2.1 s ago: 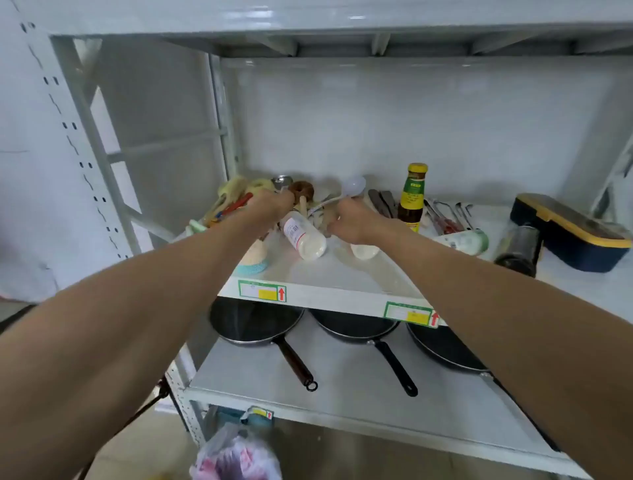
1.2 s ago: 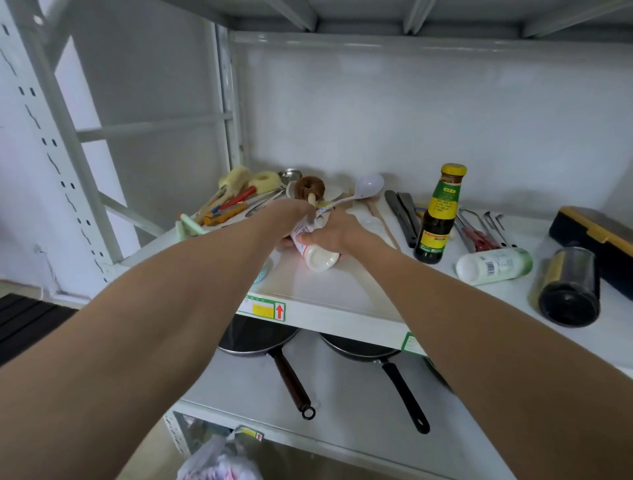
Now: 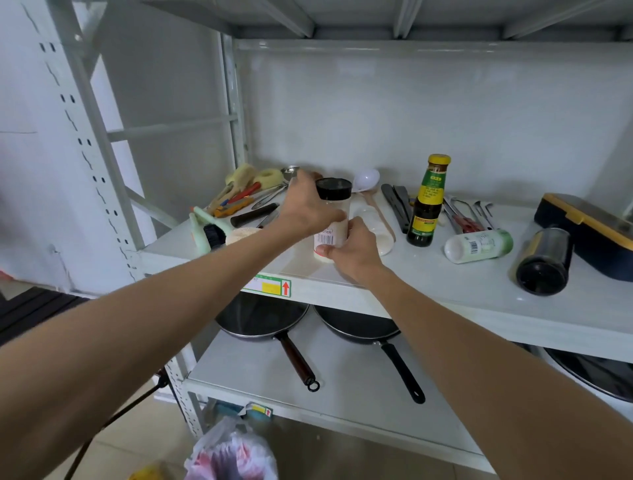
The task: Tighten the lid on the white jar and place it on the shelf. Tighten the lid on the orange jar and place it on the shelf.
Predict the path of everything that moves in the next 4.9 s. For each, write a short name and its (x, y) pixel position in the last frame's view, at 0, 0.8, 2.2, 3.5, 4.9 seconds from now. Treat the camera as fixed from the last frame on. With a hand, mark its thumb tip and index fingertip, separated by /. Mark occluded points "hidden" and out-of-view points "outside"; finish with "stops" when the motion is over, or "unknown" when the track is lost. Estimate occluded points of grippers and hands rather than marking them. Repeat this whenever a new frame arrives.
jar with orange label and white lid: (374, 228) (374, 228) (374, 228) (380, 233) (397, 228)
left hand: (347, 213)/(314, 180) (328, 176)/(325, 186) (321, 188)/(338, 190) (321, 189)/(340, 185) (321, 192)/(341, 181)
right hand: (318, 248)/(341, 231) (317, 242)/(334, 219) (318, 255)/(332, 216) (360, 216)/(380, 205) (374, 235)/(404, 210)

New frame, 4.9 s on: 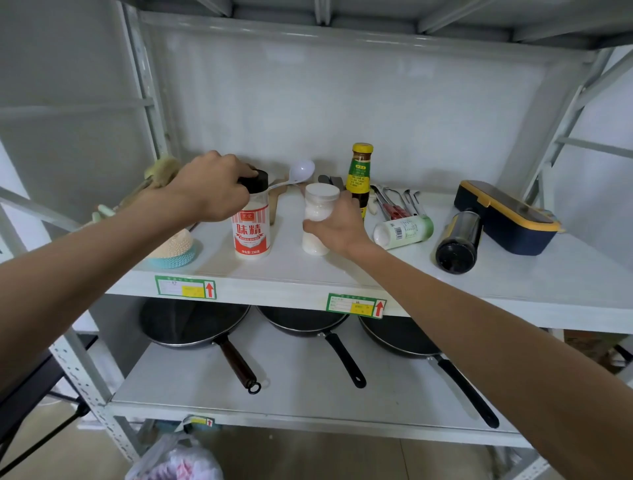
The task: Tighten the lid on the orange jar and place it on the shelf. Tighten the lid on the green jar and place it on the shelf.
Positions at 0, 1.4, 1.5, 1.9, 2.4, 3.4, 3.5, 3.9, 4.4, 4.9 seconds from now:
white jar with red label and black lid: (251, 217) (267, 216) stops
left hand: (238, 183)/(261, 171) (320, 186)/(325, 195) (335, 194)/(323, 197) (323, 198)/(334, 192) (340, 200)/(336, 194) (321, 202)/(328, 193) (330, 198)/(333, 178) (343, 139)/(361, 126) (356, 143)/(356, 148) (361, 139)/(361, 148)
right hand: (302, 226)/(332, 199) (316, 252)/(328, 220) (315, 254)/(325, 221) (307, 250)/(325, 222) (305, 252)/(327, 228) (307, 259)/(325, 231) (319, 258)/(326, 226) (367, 194)/(379, 182) (348, 209)/(364, 191) (345, 209)/(358, 194)

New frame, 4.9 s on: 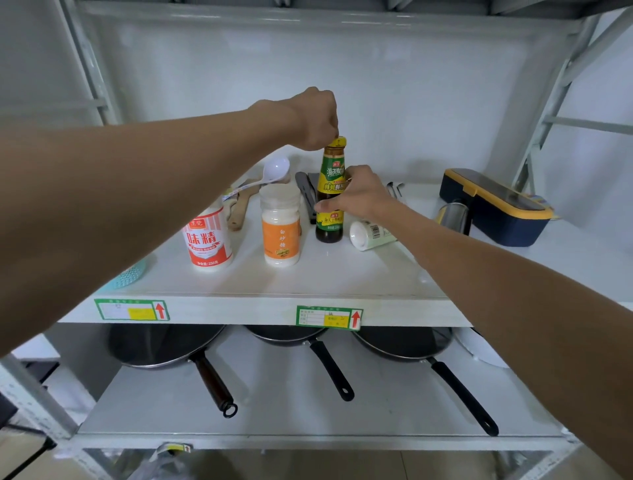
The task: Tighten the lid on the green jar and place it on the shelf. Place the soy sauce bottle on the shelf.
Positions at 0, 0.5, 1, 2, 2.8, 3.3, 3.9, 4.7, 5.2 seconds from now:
green and white salt jar: (372, 235) (372, 235) (372, 235) (396, 222) (402, 223) (408, 233) (400, 225) (394, 223) (392, 223)
tall dark soy sauce bottle: (454, 219) (454, 219) (454, 219) (454, 219) (454, 219) (454, 219) (454, 219) (454, 219) (472, 230)
left hand: (323, 128)/(327, 138) (331, 135)/(334, 137) (364, 150)/(384, 126) (384, 245)/(363, 229) (422, 242)/(381, 223) (404, 243)/(388, 222) (408, 252)/(379, 232) (398, 250)/(382, 235) (464, 250)/(439, 217)
right hand: (314, 209)/(330, 190) (312, 210)/(329, 192) (414, 222)/(392, 207) (420, 218)/(403, 194) (395, 221)/(390, 200) (379, 212)/(412, 186) (372, 200)/(399, 177) (378, 197)/(393, 197) (468, 202)/(476, 207)

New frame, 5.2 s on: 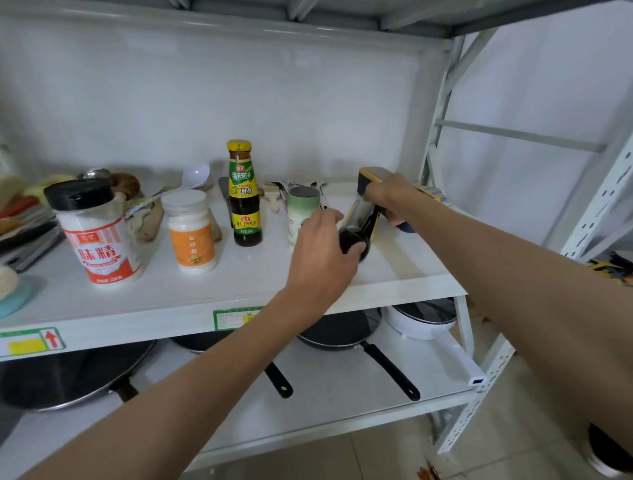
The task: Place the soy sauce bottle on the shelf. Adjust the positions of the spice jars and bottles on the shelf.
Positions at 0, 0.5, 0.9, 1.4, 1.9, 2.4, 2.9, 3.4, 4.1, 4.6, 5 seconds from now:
tall dark soy sauce bottle: (361, 220) (364, 226) (364, 219) (372, 180) (372, 180) (378, 176) stops
left hand: (360, 239)/(339, 211) (377, 239)/(350, 233) (378, 237)/(355, 240) (378, 237)/(350, 234) (379, 240)/(351, 233) (378, 228)/(352, 218) (395, 234)/(354, 212) (383, 234)/(361, 210) (373, 232)/(357, 215) (369, 234)/(356, 219) (371, 235)/(352, 217)
right hand: (369, 196)/(377, 200) (344, 214)/(354, 217) (348, 201)/(366, 200) (350, 175)/(389, 157) (348, 174)/(385, 161) (359, 174)/(389, 155) (373, 168)/(399, 154) (360, 164)/(394, 154) (355, 161)/(394, 143) (356, 163)/(398, 142) (350, 154)/(382, 155)

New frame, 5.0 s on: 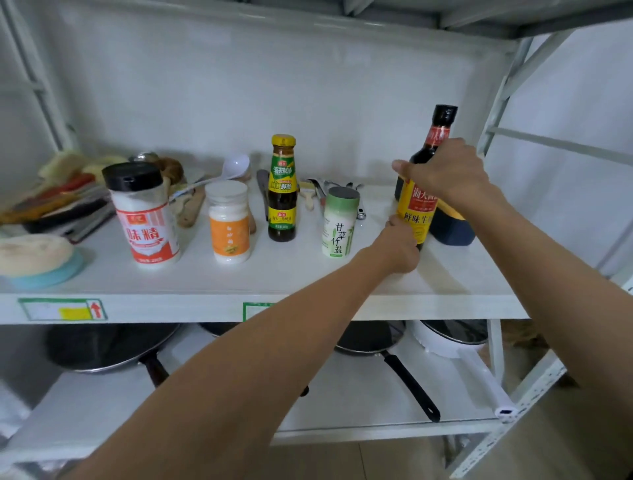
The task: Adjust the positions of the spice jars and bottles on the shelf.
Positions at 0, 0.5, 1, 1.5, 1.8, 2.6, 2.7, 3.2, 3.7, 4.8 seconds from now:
white jar with red label and black lid: (144, 218) (144, 218) (144, 218) (146, 214) (150, 210) (143, 202) stops
left hand: (408, 244)/(389, 223) (358, 254)/(353, 226) (147, 246)/(167, 226) (159, 248)/(121, 233) (171, 246)/(141, 236) (162, 236)/(142, 222) (161, 236)/(136, 222) (158, 235)/(137, 223) (159, 235)/(141, 225) (158, 236)/(136, 224)
right hand: (396, 158)/(430, 161) (390, 178)/(399, 184) (247, 218)/(250, 231) (203, 251)/(239, 232) (207, 246)/(242, 223) (212, 248)/(240, 226) (216, 250)/(238, 226) (213, 247)/(236, 228) (209, 243)/(237, 223) (262, 232)/(285, 225)

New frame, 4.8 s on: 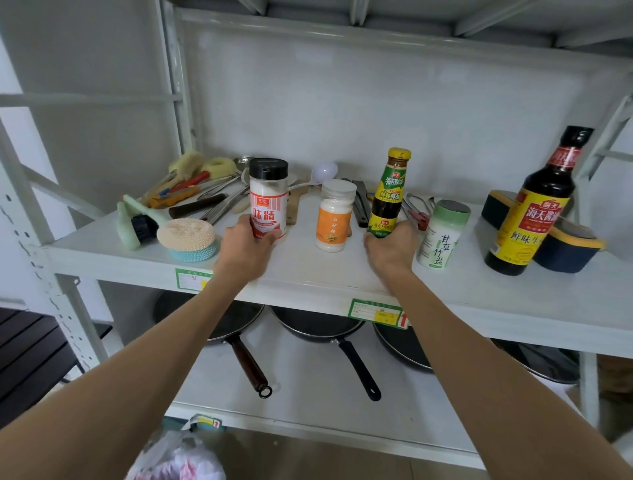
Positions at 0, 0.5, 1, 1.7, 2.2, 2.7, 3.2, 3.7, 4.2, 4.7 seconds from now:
oyster sauce bottle with yellow cap: (389, 195) (399, 205) stops
green and white salt jar: (443, 235) (443, 235) (443, 235) (443, 235) (443, 234) (442, 233) (452, 233) stops
left hand: (278, 230)/(258, 217) (279, 229)/(259, 217) (280, 230)/(258, 216) (281, 231)/(261, 218) (282, 232)/(262, 219) (282, 231)/(263, 217) (282, 231)/(262, 217) (283, 232)/(263, 217) (287, 235)/(269, 219) (344, 192)/(328, 166)
right hand: (361, 236)/(381, 232) (375, 245)/(393, 238) (379, 243)/(399, 237) (384, 251)/(404, 250) (435, 261)/(472, 243) (433, 253)/(451, 242) (441, 254)/(457, 243) (445, 254)/(461, 242) (499, 274)/(500, 267) (533, 274)/(560, 263)

